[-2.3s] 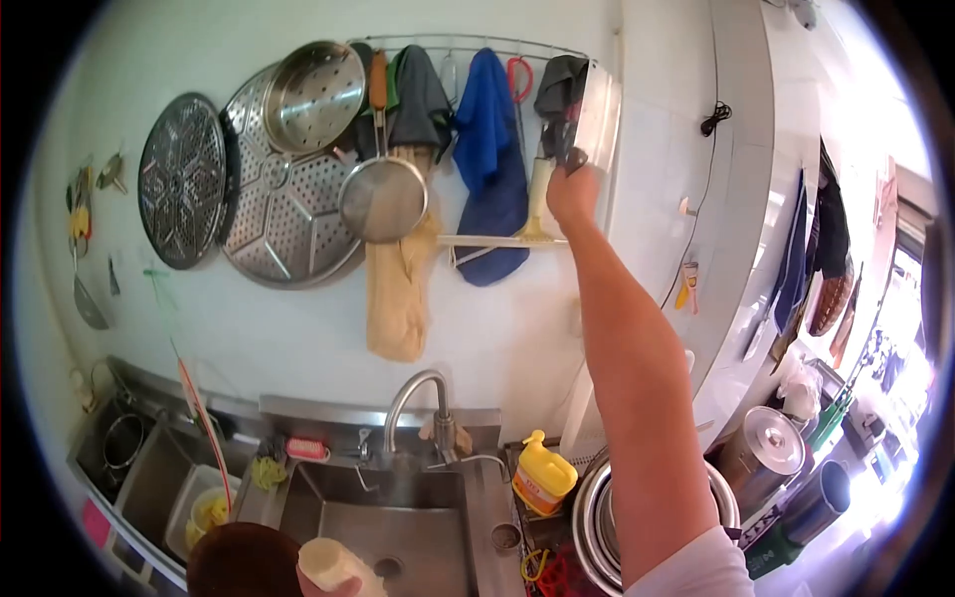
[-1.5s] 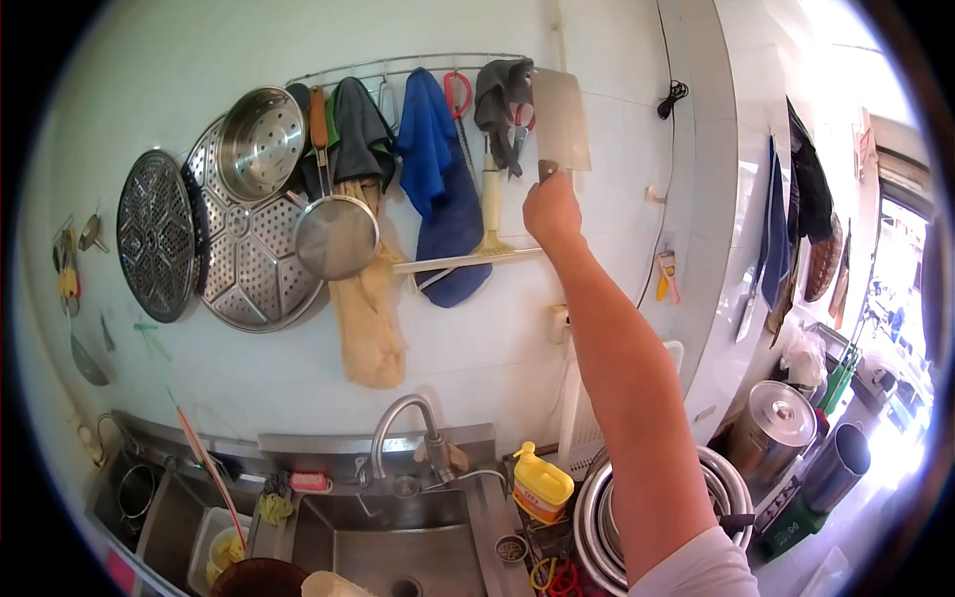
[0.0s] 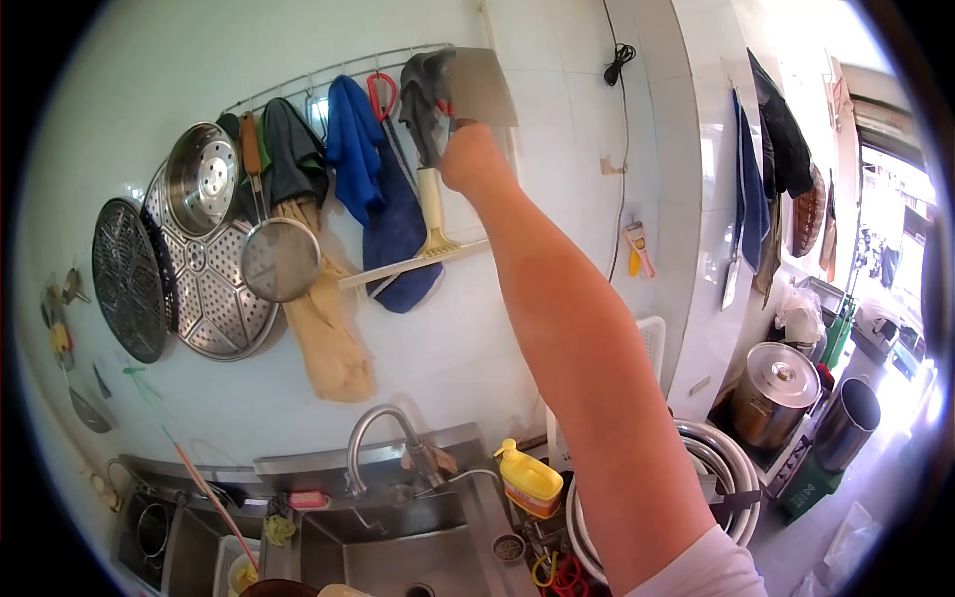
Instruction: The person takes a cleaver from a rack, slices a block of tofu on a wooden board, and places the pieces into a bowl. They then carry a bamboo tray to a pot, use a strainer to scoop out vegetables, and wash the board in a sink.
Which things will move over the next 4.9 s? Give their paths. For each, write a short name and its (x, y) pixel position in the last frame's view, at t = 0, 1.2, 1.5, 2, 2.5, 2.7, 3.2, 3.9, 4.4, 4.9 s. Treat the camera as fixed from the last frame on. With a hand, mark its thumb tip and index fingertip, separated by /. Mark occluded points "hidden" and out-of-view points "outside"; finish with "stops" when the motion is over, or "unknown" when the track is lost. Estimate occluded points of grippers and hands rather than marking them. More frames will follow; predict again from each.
steel cleaver with dark handle: hidden hidden (699, 485) (675, 491) (512, 524) outside outside outside outside outside
left hand: outside/(333, 596) outside outside outside outside outside outside stops
right hand: (452, 159)/(457, 150) (523, 490)/(529, 470) (727, 480)/(722, 461) (724, 483)/(715, 460) (537, 592)/(557, 596) outside outside outside outside outside

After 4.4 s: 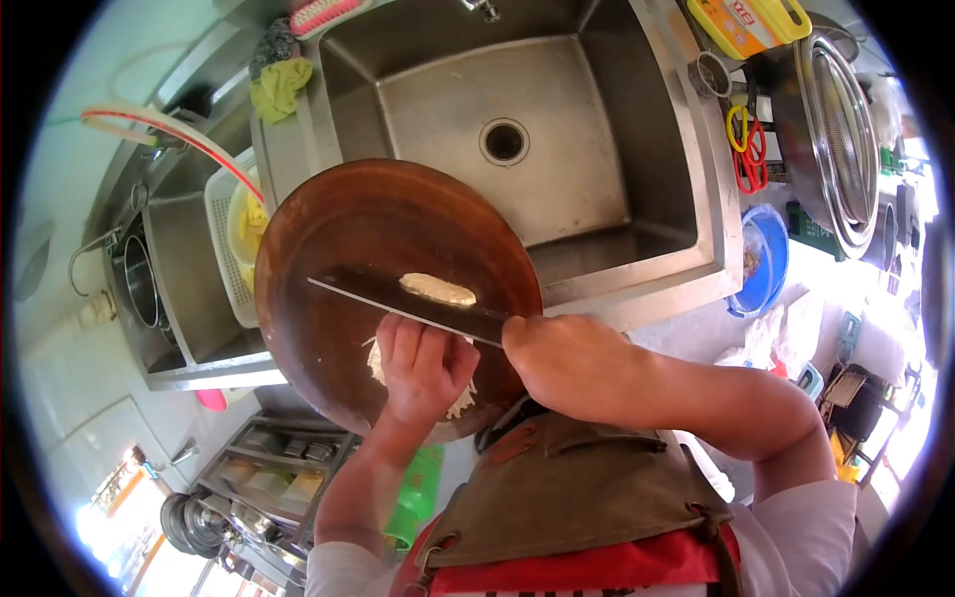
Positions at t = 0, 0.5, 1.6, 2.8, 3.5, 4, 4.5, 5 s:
steel cleaver with dark handle: (410, 304) (406, 280) (771, 309) (512, 272) (341, 311) outside hidden hidden
bunch of enoki mushrooms: (424, 351) (431, 348) (549, 381) (424, 353) (384, 335) (384, 335) hidden hidden
enoki root end piece: (437, 288) (437, 288) (578, 251) hidden hidden hidden hidden hidden
left hand: (456, 334)/(452, 312) (454, 346)/(450, 326) (587, 242)/(575, 226) (487, 372)/(411, 372) (460, 502)/(454, 501) (491, 504)/(493, 492) (557, 505)/(555, 498) (539, 527)/(540, 520)
right hand: (528, 357)/(531, 348) (508, 325)/(517, 320) (792, 341)/(782, 355) (576, 293)/(570, 240) (454, 291)/(427, 272) (424, 529)/(434, 515) (457, 534)/(467, 524) (441, 558)/(447, 550)

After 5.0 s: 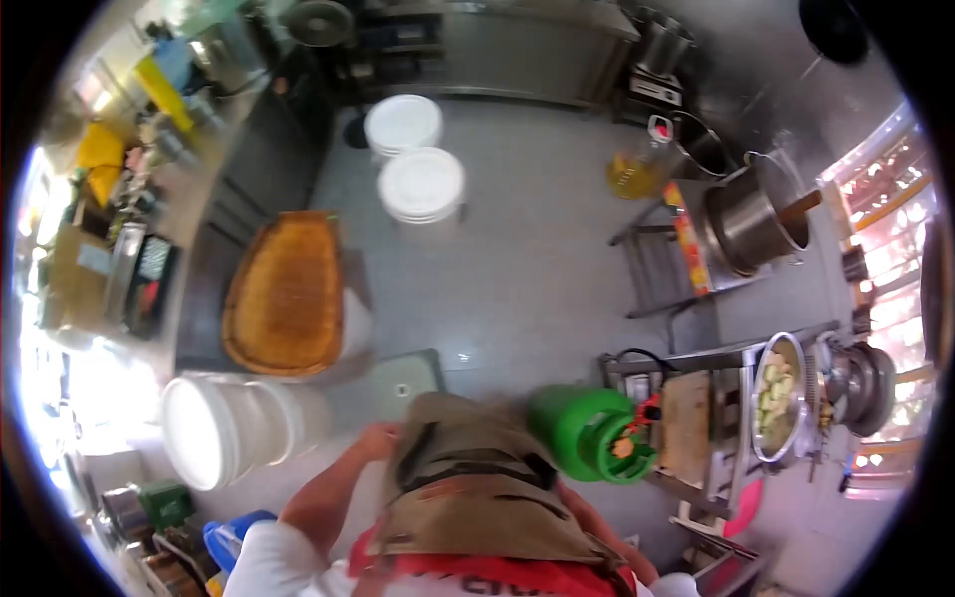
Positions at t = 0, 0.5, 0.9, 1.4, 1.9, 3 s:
woven bamboo tray: (285, 294) (285, 294) (291, 281) (299, 290) (300, 267) (406, 221)
left hand: (394, 440)/(393, 437) (294, 397)/(294, 407) (247, 272)/(240, 275) (225, 362)/(230, 363) (234, 290)/(237, 297) (311, 239)/(331, 245)
right hand: (551, 473)/(534, 487) (476, 324)/(486, 324) (344, 308)/(356, 309) (341, 298)/(345, 296) (349, 281)/(347, 282) (467, 215)/(467, 219)

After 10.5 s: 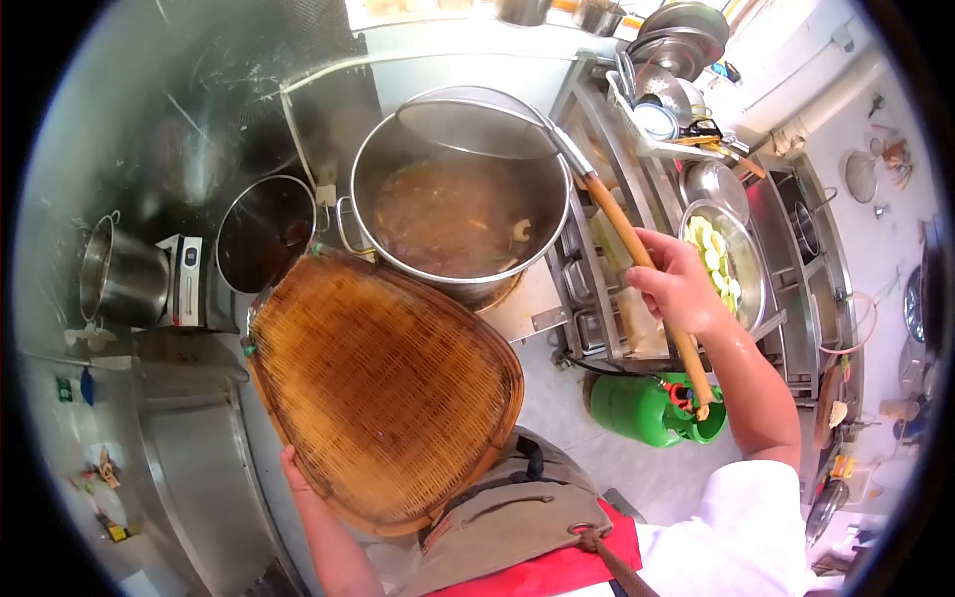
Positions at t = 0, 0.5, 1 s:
mesh strainer with long wooden handle: (575, 161) (571, 212) (570, 223)
right hand: (629, 276)/(623, 239) (595, 338)/(599, 296) (579, 341)/(585, 304)

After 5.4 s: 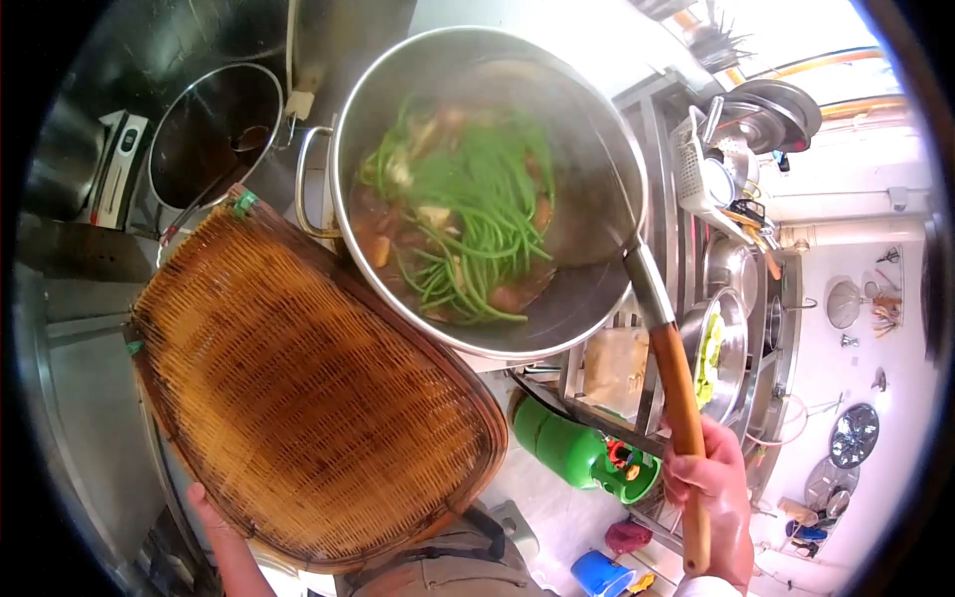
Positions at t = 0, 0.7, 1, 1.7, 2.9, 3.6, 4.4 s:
woven bamboo tray: hidden hidden (306, 408) (309, 412) (285, 429) (424, 594) outside
mesh strainer with long wooden handle: (645, 276) (624, 271) (701, 297) (653, 311) (547, 300) hidden hidden
right hand: (676, 466)/(665, 427) (654, 442)/(656, 400) (675, 481)/(680, 429) (606, 471)/(610, 432) (426, 441)/(407, 390) outside outside

